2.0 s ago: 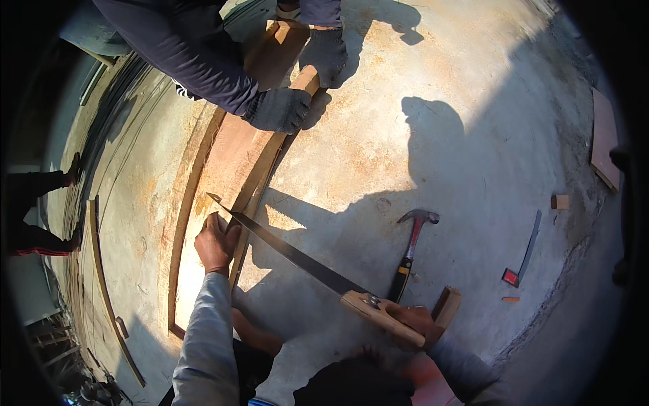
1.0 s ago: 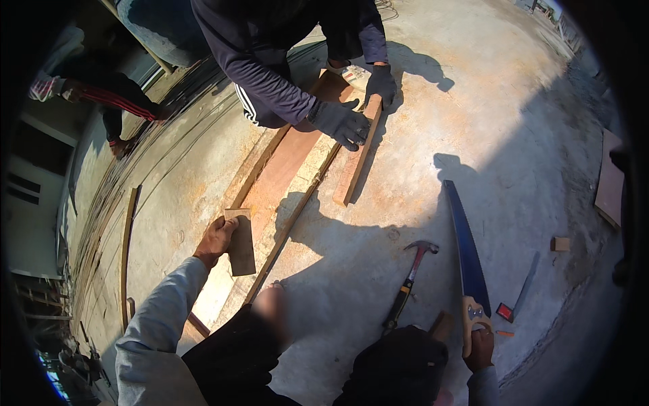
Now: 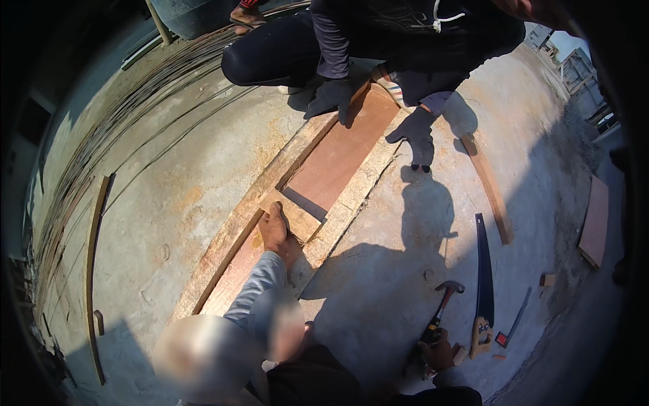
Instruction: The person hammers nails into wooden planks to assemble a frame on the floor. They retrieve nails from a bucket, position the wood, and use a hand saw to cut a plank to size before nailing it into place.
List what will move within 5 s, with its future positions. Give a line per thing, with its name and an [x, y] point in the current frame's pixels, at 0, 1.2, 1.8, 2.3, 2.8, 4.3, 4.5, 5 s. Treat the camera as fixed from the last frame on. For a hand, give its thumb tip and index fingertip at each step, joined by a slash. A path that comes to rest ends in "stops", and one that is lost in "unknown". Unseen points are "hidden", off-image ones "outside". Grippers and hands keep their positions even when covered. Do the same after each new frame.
red and black claw hammer: [436, 321] [380, 269] [365, 260] [323, 206] [340, 189] [370, 232] [361, 244] [347, 262]
short sawn wooden block: [292, 215] [299, 206] [302, 204] [307, 200] [314, 193] [310, 214] [307, 213] [301, 211]
left hand: [275, 200]/[280, 213] [278, 198]/[289, 204] [295, 193]/[292, 203] [307, 199]/[304, 203] [313, 189]/[312, 190] [297, 229]/[289, 209] [295, 219]/[305, 229] [293, 208]/[294, 217]
right hand: [421, 345]/[437, 330] [379, 301]/[380, 295] [359, 285]/[364, 283] [331, 238]/[336, 222] [348, 224]/[351, 205] [365, 255]/[369, 246] [357, 265]/[362, 258] [343, 285]/[345, 279]

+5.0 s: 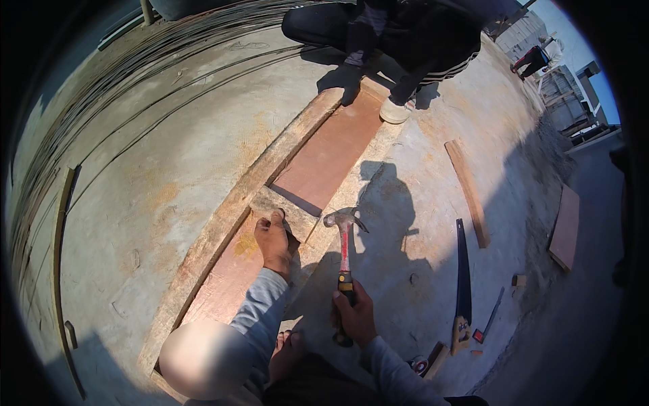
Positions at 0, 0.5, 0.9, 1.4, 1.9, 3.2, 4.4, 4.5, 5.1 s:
red and black claw hammer: [345, 272] [364, 282] [329, 287] [341, 288] [361, 286] [394, 286] [361, 282] [359, 282] [331, 282]
short sawn wooden block: [284, 213] [283, 212] [284, 213] [280, 210] [278, 212] [274, 211] [265, 226] stops
left hand: [276, 210]/[277, 220] [277, 208]/[276, 217] [278, 208]/[277, 218] [273, 206]/[273, 216] [273, 208]/[273, 218] [265, 206]/[266, 212] [257, 218]/[258, 215] stops
right hand: [335, 293]/[337, 287] [345, 293]/[346, 292] [318, 299]/[319, 303] [329, 298]/[329, 304] [347, 291]/[342, 294] [386, 282]/[374, 286] [351, 289]/[347, 296] [349, 290]/[345, 296] [324, 289]/[319, 297]

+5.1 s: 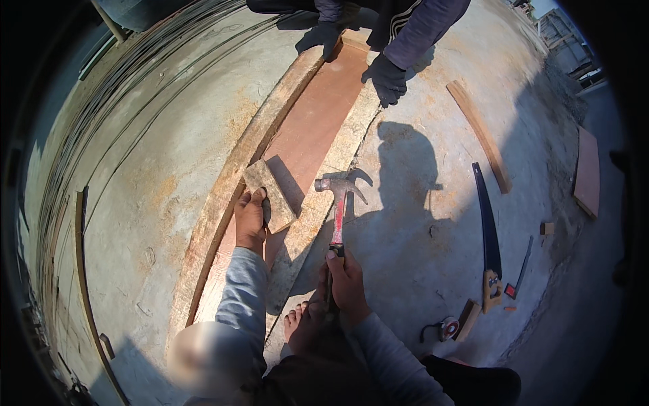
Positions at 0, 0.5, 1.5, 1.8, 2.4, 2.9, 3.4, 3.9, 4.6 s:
red and black claw hammer: [338, 244] [316, 206] [336, 240] [352, 223] [367, 213] [341, 241] [326, 253] [330, 250] [373, 247]
short sawn wooden block: [270, 196] [273, 195] [268, 198] [268, 198] [271, 195] [271, 189] [268, 187] [275, 189] [292, 191]
left hand: [262, 189]/[263, 188] [264, 189]/[268, 189] [256, 191]/[265, 198] [255, 192]/[262, 201] [256, 191]/[266, 201] [257, 179]/[263, 190] [255, 173]/[265, 186] [272, 207]/[275, 175] [284, 206]/[286, 183]
right hand: [331, 252]/[328, 261] [313, 205]/[315, 219] [333, 251]/[334, 258] [340, 231]/[338, 240] [359, 222]/[359, 231] [332, 254]/[334, 257] [313, 266]/[316, 268] [319, 263]/[321, 267] [366, 255]/[368, 259]

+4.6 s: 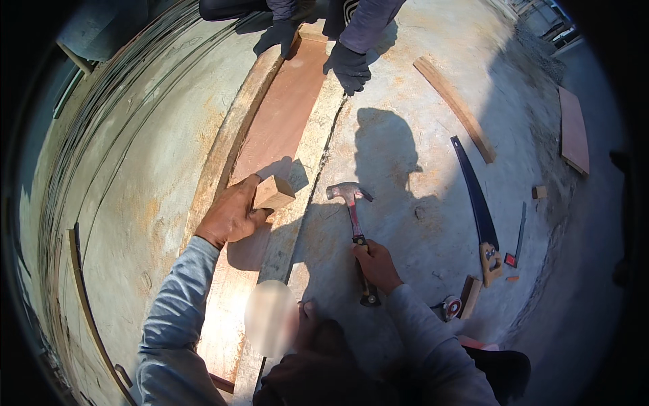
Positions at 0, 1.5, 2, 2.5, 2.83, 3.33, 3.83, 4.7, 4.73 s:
hand saw with wooden handle: [481, 213] [477, 211] [487, 222] [391, 232] [402, 234] [396, 229] [372, 240] [373, 254] [373, 252]
short sawn wooden block: [267, 195] [269, 230] [269, 227] [278, 232] [275, 264] [271, 225] [270, 231] hidden hidden
left hand: [261, 211]/[260, 188] [271, 244]/[252, 225] [280, 240]/[253, 218] [290, 254]/[258, 223] [279, 295]/[244, 266] [260, 220]/[249, 220] [265, 225]/[260, 228] [251, 230]/[251, 230] [251, 229]/[251, 230]
right hand: [353, 246]/[356, 250] [484, 280]/[486, 269] [507, 304]/[505, 292] [452, 301]/[428, 283] [423, 293]/[413, 270] [415, 292]/[415, 267] [405, 310]/[406, 286] [419, 336]/[411, 315] [419, 335]/[411, 315]

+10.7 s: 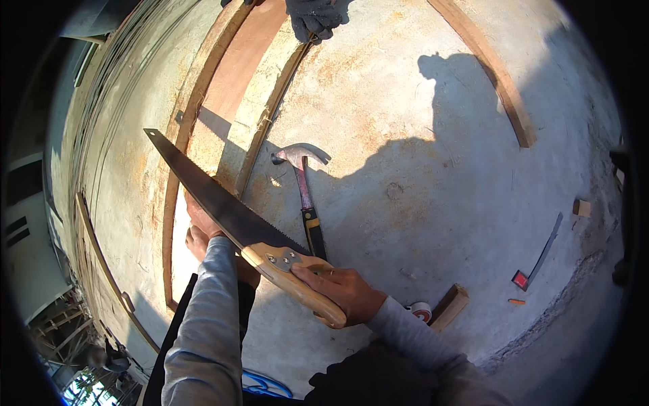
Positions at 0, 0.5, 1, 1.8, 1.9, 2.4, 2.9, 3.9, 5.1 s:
hand saw with wooden handle: [235, 223] [256, 238] [229, 215] [249, 232] [259, 238] [227, 213] [264, 244] [289, 258] [249, 225]
right hand: [322, 314]/[310, 282] [317, 311]/[305, 271] [311, 308]/[298, 265] [317, 308]/[308, 276] [319, 312]/[309, 277] [315, 309]/[301, 271] [322, 313]/[311, 277] [366, 340]/[359, 306] [333, 311]/[316, 267]

